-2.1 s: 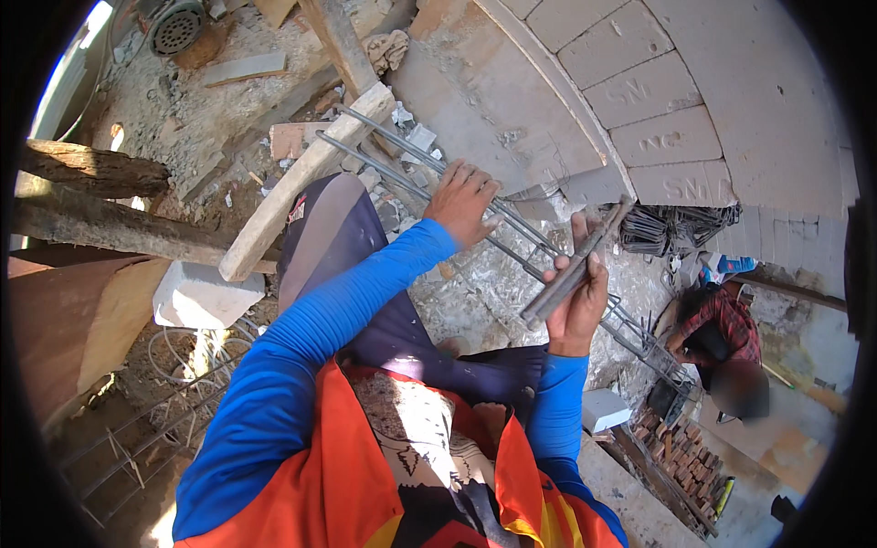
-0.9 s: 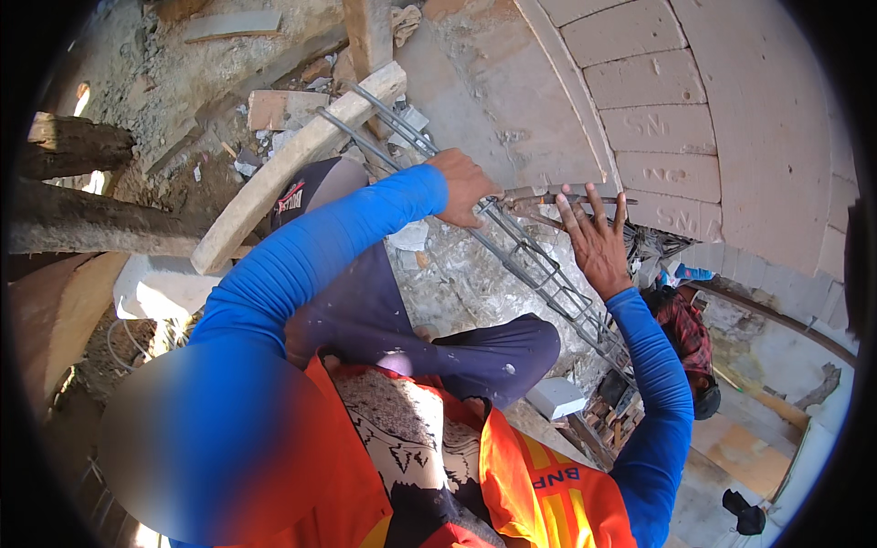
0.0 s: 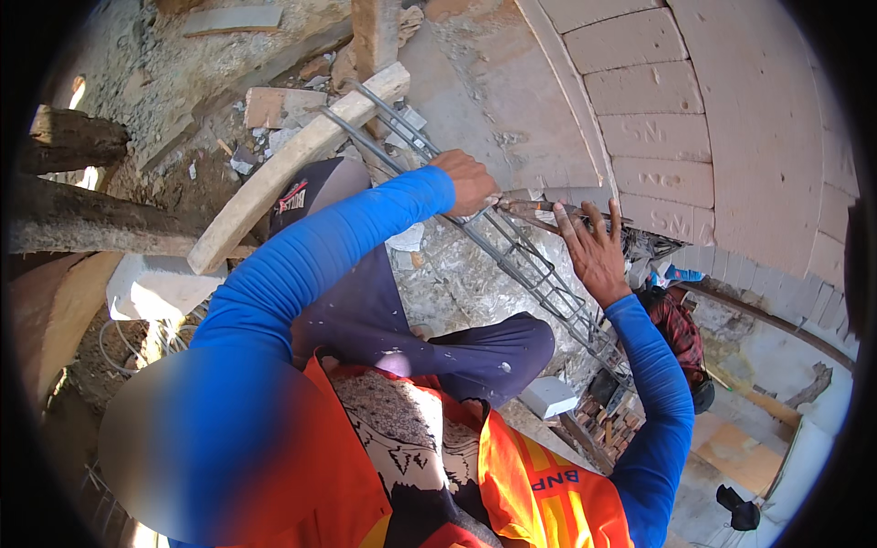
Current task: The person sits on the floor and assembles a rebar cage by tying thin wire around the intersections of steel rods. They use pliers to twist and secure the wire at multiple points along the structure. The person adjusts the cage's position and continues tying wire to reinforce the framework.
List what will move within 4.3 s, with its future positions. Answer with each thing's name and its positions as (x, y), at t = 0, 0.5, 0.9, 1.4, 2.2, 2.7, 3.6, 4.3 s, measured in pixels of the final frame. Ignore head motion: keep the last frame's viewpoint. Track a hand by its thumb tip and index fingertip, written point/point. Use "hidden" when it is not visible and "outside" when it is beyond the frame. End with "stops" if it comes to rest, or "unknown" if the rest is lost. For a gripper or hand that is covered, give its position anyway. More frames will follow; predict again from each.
long-handled metal pliers: (545, 212) (543, 234) (543, 200) (546, 225) (545, 215) (542, 234) (543, 218) (534, 261)
left hand: (490, 201)/(484, 195) (463, 230)/(486, 201) (460, 237)/(482, 197) (461, 237)/(480, 198) (463, 238)/(488, 188) (462, 240)/(494, 187) (464, 238)/(498, 183) (495, 197)/(487, 203)
right hand: (573, 239)/(558, 204) (551, 256)/(561, 236) (580, 220)/(573, 184) (572, 245)/(566, 229) (579, 247)/(582, 199) (571, 267)/(575, 239) (572, 247)/(582, 207) (544, 308)/(551, 289)

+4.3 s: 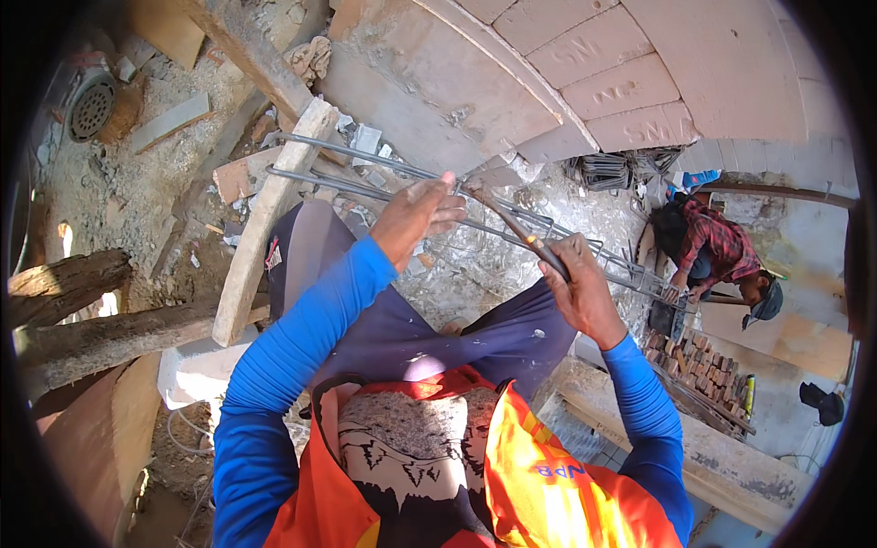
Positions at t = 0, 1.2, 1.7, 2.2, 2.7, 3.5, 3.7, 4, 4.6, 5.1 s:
long-handled metal pliers: (515, 226) (424, 196) stops
steel rebar cage: (502, 215) (526, 226) stops
thin tie wire piece: hidden (452, 270) (491, 273) (515, 243) (521, 244) (518, 248) (514, 249) (524, 245) (528, 246) (519, 235)
left hand: (450, 181)/(454, 187) (447, 284)/(448, 295) (487, 295)/(479, 284) (495, 246)/(492, 239) (506, 248)/(504, 240) (525, 254)/(516, 245) (520, 257)/(511, 247) (526, 250)/(516, 240) (530, 248)/(517, 242) (532, 246)/(520, 240)
right hand: (545, 268)/(545, 247) (469, 266)/(457, 236) (508, 251)/(488, 254) (537, 251)/(547, 235) (543, 247)/(543, 237) (526, 255)/(520, 248) (528, 257)/(521, 249) (542, 247)/(540, 234) (543, 251)/(545, 234) (524, 231)/(521, 225)

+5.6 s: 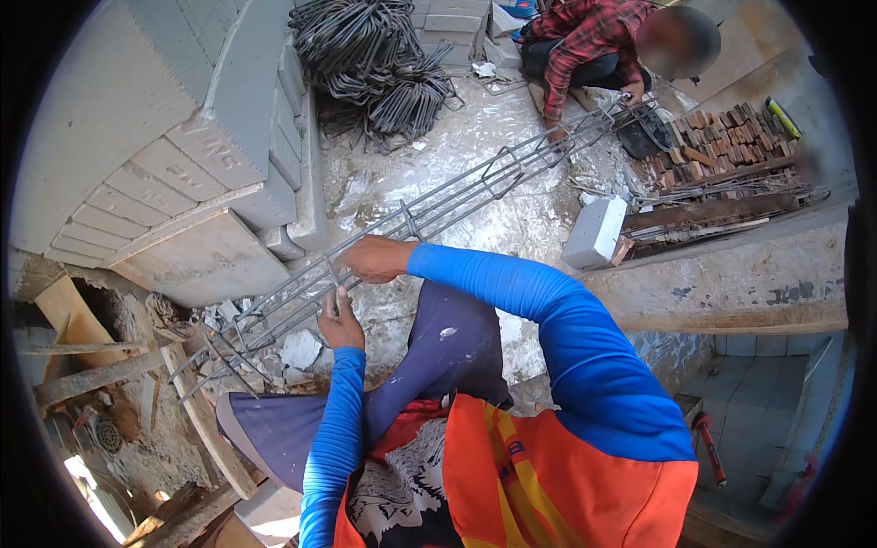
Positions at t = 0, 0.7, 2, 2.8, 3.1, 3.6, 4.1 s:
long-handled metal pliers: (230, 356) (230, 356) (230, 356) (230, 356) (230, 356) (230, 356) (221, 335)
steel rebar cage: (333, 274) (333, 274) (333, 274) (328, 278) (295, 297) stops
thin tie wire piece: (338, 281) (334, 281) (342, 277) (342, 283) (326, 283) (316, 297) hidden
left hand: (341, 287)/(343, 288) (341, 289)/(339, 290) (349, 286)/(345, 286) (346, 285)/(337, 285) (306, 261)/(303, 259) (282, 274)/(281, 253) (244, 340)/(201, 326)
right hand: (357, 266)/(342, 265) (358, 268)/(359, 268) (349, 273)/(349, 254) (352, 288)/(353, 270) (354, 278)/(354, 274) (341, 333)/(345, 338) (259, 385)/(253, 379)

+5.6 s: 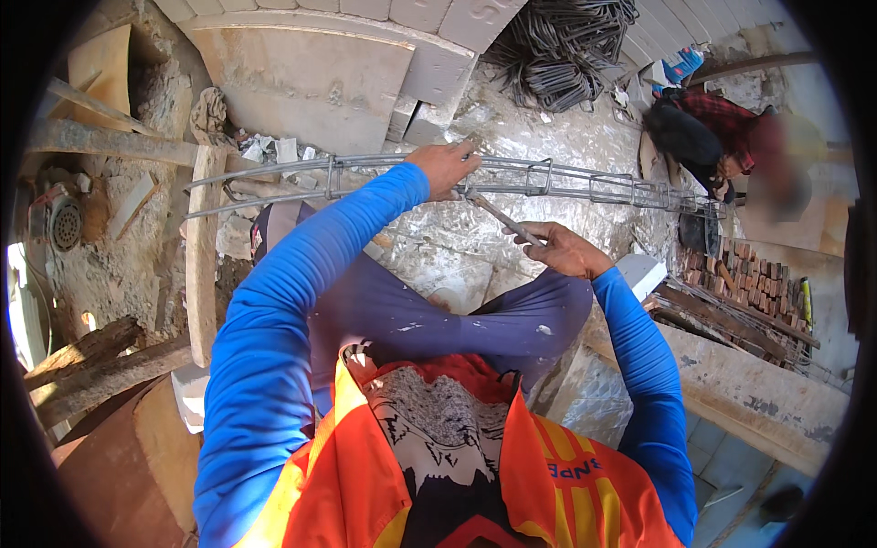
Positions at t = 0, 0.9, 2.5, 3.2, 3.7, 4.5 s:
long-handled metal pliers: (503, 219) (500, 213) (507, 222) (489, 238) (478, 237) (490, 243)
left hand: (449, 191)/(473, 161) (464, 182)/(477, 152) (485, 172)/(460, 165) (482, 167)/(456, 165) stops
right hand: (530, 254)/(511, 237) (542, 248)/(538, 206) (538, 247)/(537, 243) (511, 246)/(504, 250) (472, 278)/(498, 255) (509, 265)/(501, 261)

